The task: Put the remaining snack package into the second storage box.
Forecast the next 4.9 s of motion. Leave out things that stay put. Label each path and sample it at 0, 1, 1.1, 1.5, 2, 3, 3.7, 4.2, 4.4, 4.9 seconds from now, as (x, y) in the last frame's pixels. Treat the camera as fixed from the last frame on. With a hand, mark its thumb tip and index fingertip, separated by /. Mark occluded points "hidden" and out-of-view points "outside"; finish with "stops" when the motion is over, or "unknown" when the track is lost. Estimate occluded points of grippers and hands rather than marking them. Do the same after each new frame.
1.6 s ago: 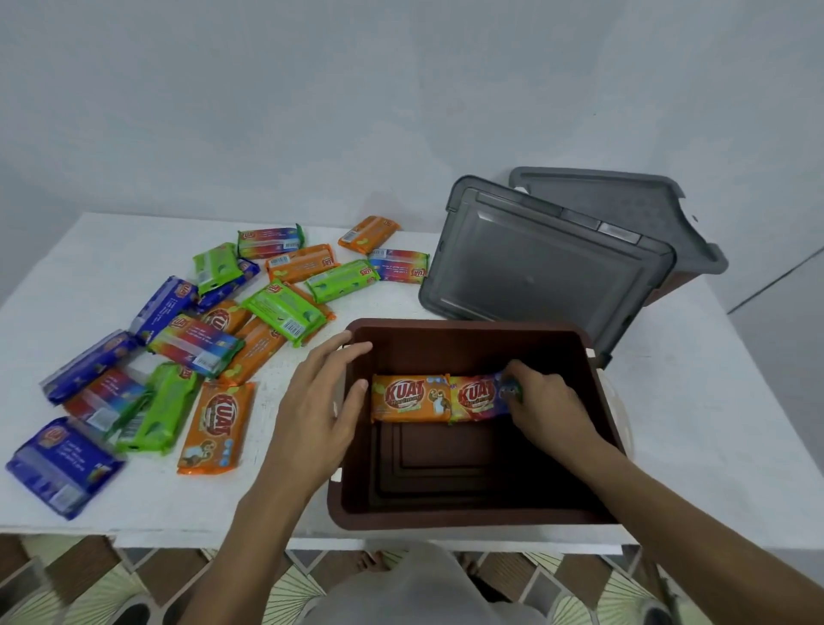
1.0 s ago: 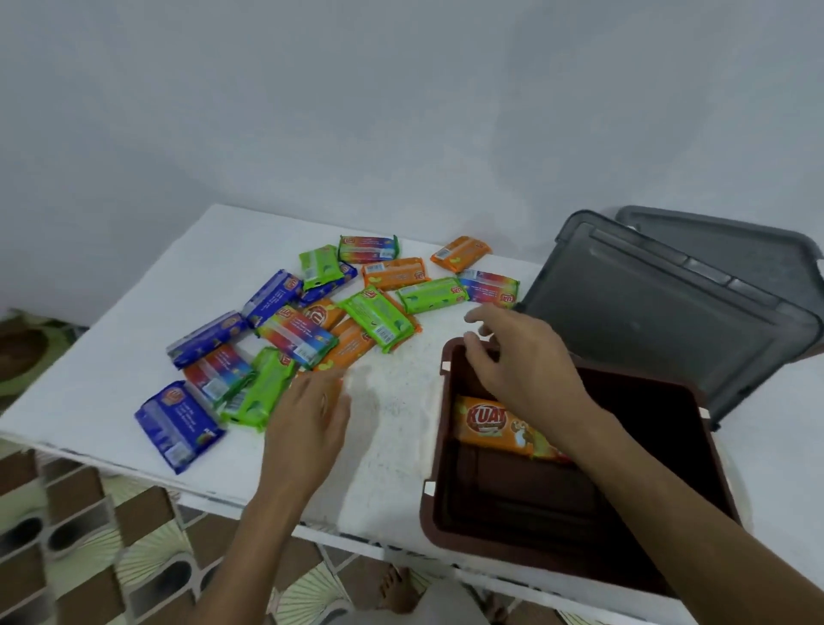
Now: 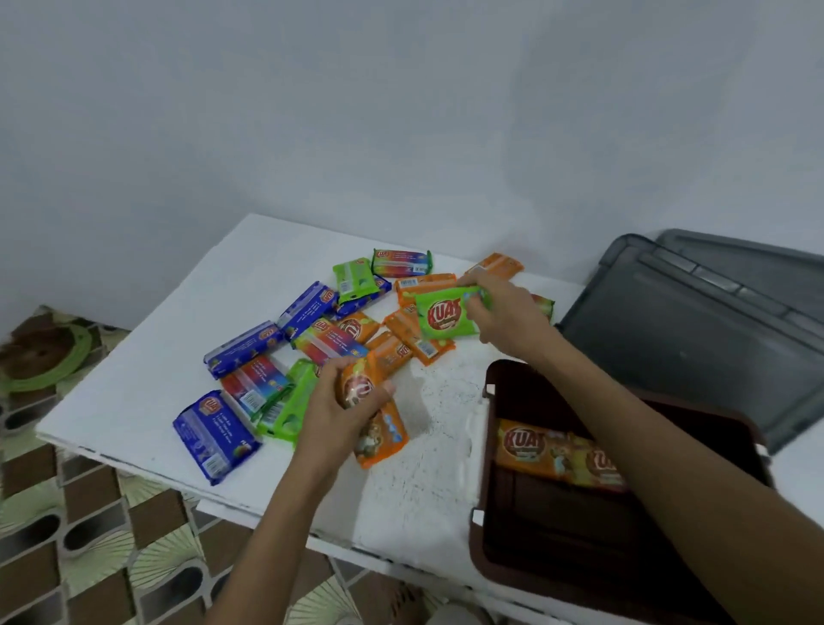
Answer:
green snack packet: (449, 312) (538, 447) (537, 447) (531, 450) stops
orange snack packet: (372, 411) (500, 396) (502, 396) (551, 385) (659, 452) (631, 472) stops
green snack packet: (468, 311) (468, 311) (468, 311) (468, 311) (468, 311) (468, 311) (467, 297) (593, 332) (648, 375) (609, 431)
orange snack packet: (418, 334) (418, 334) (418, 334) (418, 334) (418, 334) (418, 334) (433, 323) (489, 333) (498, 367) (504, 404)
left hand: (391, 383)/(369, 364) (469, 376)/(463, 337) (470, 375)/(462, 336) (512, 378)/(500, 328) (509, 409)/(528, 375) (423, 342)/(426, 324) (449, 341)/(427, 308) (465, 301)/(482, 321) (477, 321)/(477, 346) (492, 363)/(481, 360)
right hand: (470, 293)/(457, 286) (565, 452)/(551, 428) (556, 449)/(548, 425) (556, 413)/(562, 373) (688, 455)/(674, 421) (514, 319)/(503, 295) (484, 296)/(476, 286) (621, 344)/(625, 322) (630, 414)/(672, 330) (610, 437)/(649, 403)

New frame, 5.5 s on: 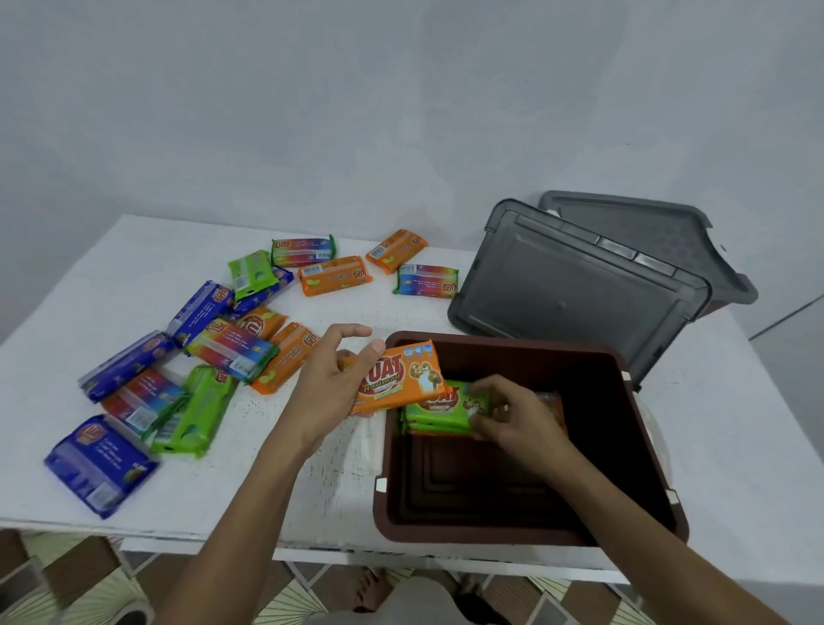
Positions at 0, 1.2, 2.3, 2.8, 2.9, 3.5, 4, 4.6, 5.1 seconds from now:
orange snack packet: (394, 376) (532, 407) (522, 410) stops
rainbow snack packet: (232, 349) (232, 349) (231, 350) (218, 346) (225, 328) (423, 320) (445, 393) stops
blue snack packet: (127, 365) (127, 365) (137, 355) (131, 361) (130, 357) (294, 312) (406, 346) (469, 343) (540, 394)
left hand: (380, 338)/(374, 328) (405, 364)/(413, 347) (109, 397)/(126, 362) (139, 374)/(122, 341) (141, 369)/(120, 334) (313, 337)/(258, 259) (416, 370)/(373, 313) (459, 361)/(430, 312) (397, 368)/(417, 354)
right hand: (470, 416)/(467, 396) (555, 403)/(543, 390) (243, 371)/(225, 326) (233, 350)/(208, 322) (241, 324)/(223, 301) (459, 314)/(444, 293) (468, 384)/(463, 378) (504, 353)/(494, 315) (567, 396)/(558, 374)

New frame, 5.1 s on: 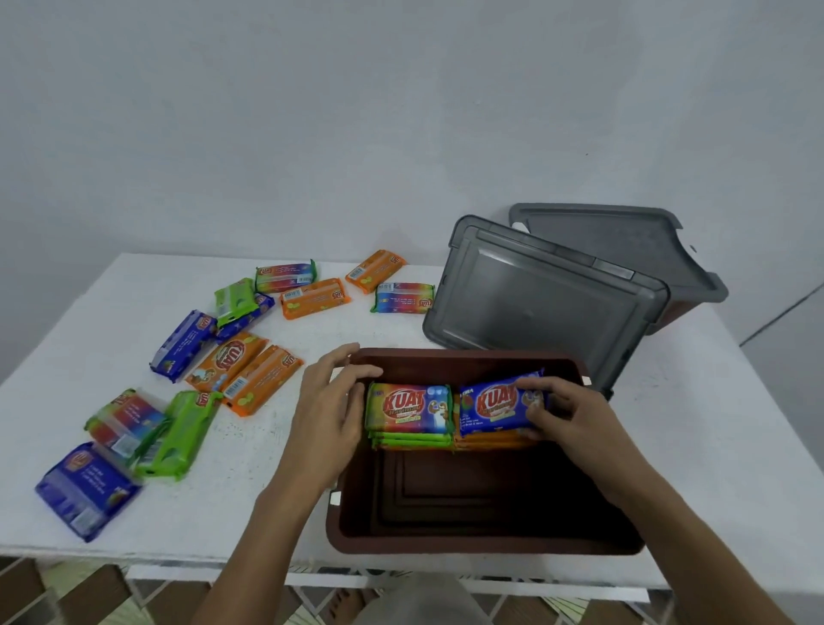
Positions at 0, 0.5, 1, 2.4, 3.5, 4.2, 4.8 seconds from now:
blue snack packet: (500, 403) (482, 411) (481, 421) stops
orange snack packet: (261, 379) (261, 379) (261, 379) (350, 352) (408, 402) stops
rainbow snack packet: (126, 424) (126, 424) (126, 424) (175, 374) (407, 391) (497, 402) (488, 398)
left hand: (357, 384)/(376, 370) (354, 388)/(370, 377) (185, 426)/(187, 404) (133, 365)/(148, 350) (400, 342)/(369, 328) (373, 378)/(376, 362) (367, 371)/(376, 357)
right hand: (525, 404)/(518, 382) (502, 406)/(507, 376) (273, 368)/(266, 337) (383, 346)/(358, 325) (431, 371)/(432, 323) (509, 399)/(511, 375) (444, 333)/(448, 315)

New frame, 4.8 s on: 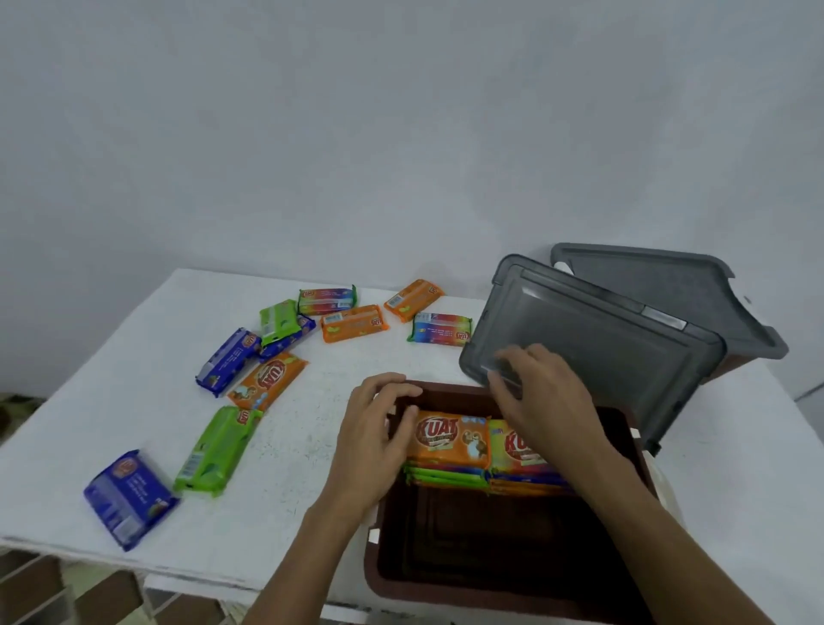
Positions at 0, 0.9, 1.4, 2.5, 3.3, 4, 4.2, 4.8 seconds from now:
rainbow snack packet: (440, 329) (420, 332) (479, 343) (442, 511) stops
orange snack packet: (353, 322) (364, 321) (354, 339) (405, 424) (486, 463) (527, 521) (527, 521) hidden
left hand: (410, 404)/(418, 391) (362, 337)/(365, 309) (371, 354)/(349, 309) (412, 449)/(393, 396) (462, 492)/(444, 405) (424, 460)/(430, 427) (425, 460)/(432, 431) (247, 451)/(227, 424)
right hand: (489, 373)/(493, 354) (420, 350)/(409, 310) (489, 359)/(497, 312) (461, 535)/(462, 507) (526, 484)/(509, 450) (544, 525)/(539, 506) (540, 516)/(538, 496) (300, 377)/(289, 358)

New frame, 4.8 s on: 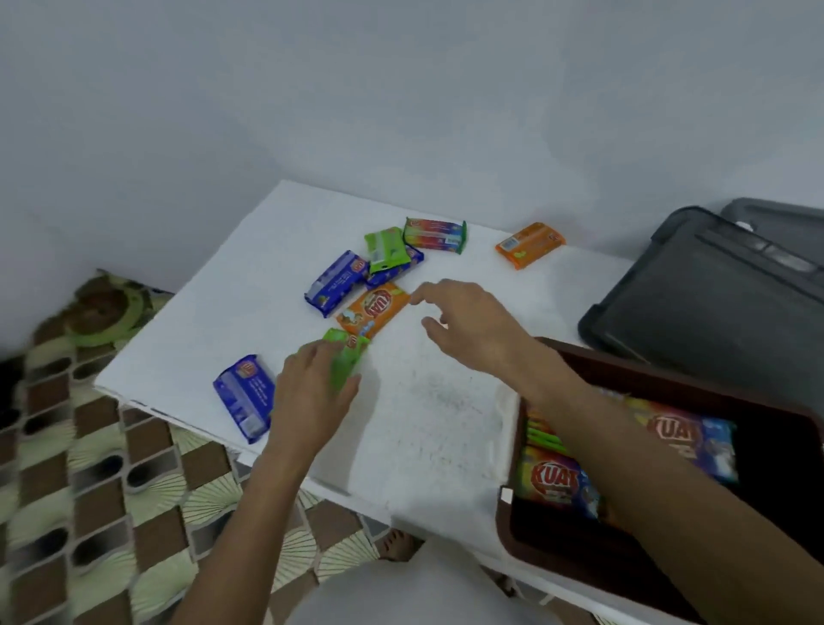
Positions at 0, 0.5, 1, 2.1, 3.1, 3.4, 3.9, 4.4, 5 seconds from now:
orange snack packet: (372, 309) (365, 329) (468, 327) (558, 476) stops
green snack packet: (344, 356) (342, 355) (385, 331) (530, 376) (658, 506) (646, 506) stops
orange snack packet: (529, 244) (529, 244) (529, 244) (529, 244) (529, 244) (529, 244) (529, 244) (533, 238) (557, 250)
green snack packet: (388, 249) (388, 249) (388, 249) (388, 249) (388, 249) (388, 249) (388, 249) (390, 248) (398, 228)
left hand: (358, 377)/(339, 347) (353, 374)/(322, 328) (402, 347)/(370, 278) (530, 405)/(522, 340) (543, 410)/(548, 388) (543, 412)/(549, 389) (451, 322)/(456, 304) (401, 275)/(397, 240) (364, 220)/(386, 217)
right hand: (425, 314)/(411, 291) (379, 346)/(343, 313) (476, 291)/(465, 286) (581, 489)/(599, 488) (700, 523)/(696, 503) (690, 516)/(679, 480) (569, 291)/(564, 275) (498, 257)/(502, 243) (575, 243)/(571, 219)

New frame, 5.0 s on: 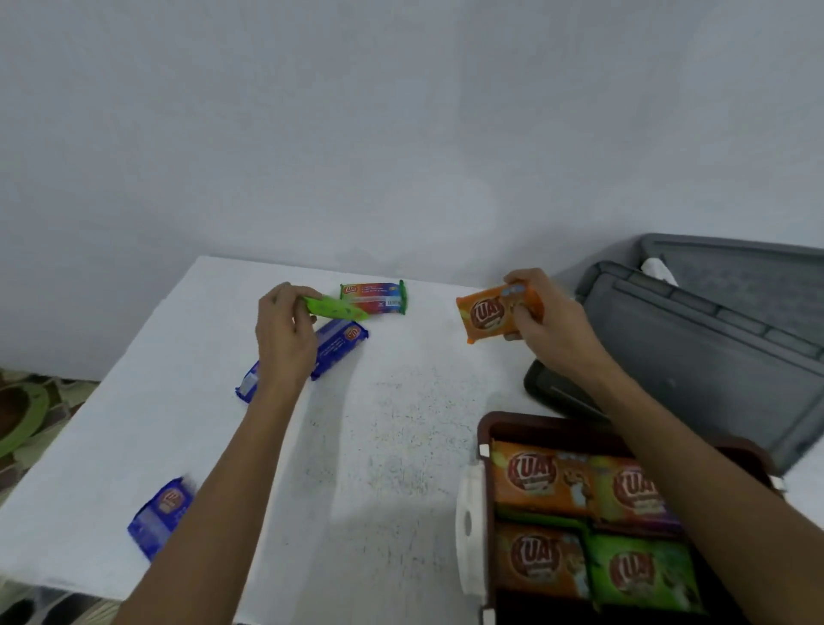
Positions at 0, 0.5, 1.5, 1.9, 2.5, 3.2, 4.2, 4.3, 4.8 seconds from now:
orange snack packet: (498, 312) (641, 479) (547, 557) stops
green snack packet: (332, 307) (477, 393) (546, 465) (653, 503) (662, 556) (637, 560) stops
blue snack packet: (161, 518) (161, 518) (161, 518) (161, 518) (161, 518) (161, 518) (207, 512) (214, 506) (343, 433)
blue snack packet: (250, 381) (250, 381) (250, 381) (250, 381) (250, 381) (250, 381) (265, 380) (269, 370) (440, 381)
left hand: (294, 305)/(317, 298) (442, 419)/(451, 388) (540, 487)/(558, 452) (674, 546)/(663, 454) (514, 485)/(522, 458) (477, 485)/(485, 460) (216, 500)/(167, 479) (217, 494)/(167, 470) (336, 445)/(317, 393)
right hand: (515, 303)/(506, 280) (698, 497)/(684, 444) (637, 502)/(618, 455) (700, 515)/(678, 458) (716, 575)/(688, 554) (610, 478)/(605, 448) (285, 395)/(244, 364) (283, 391)/(248, 356) (456, 380)/(450, 344)

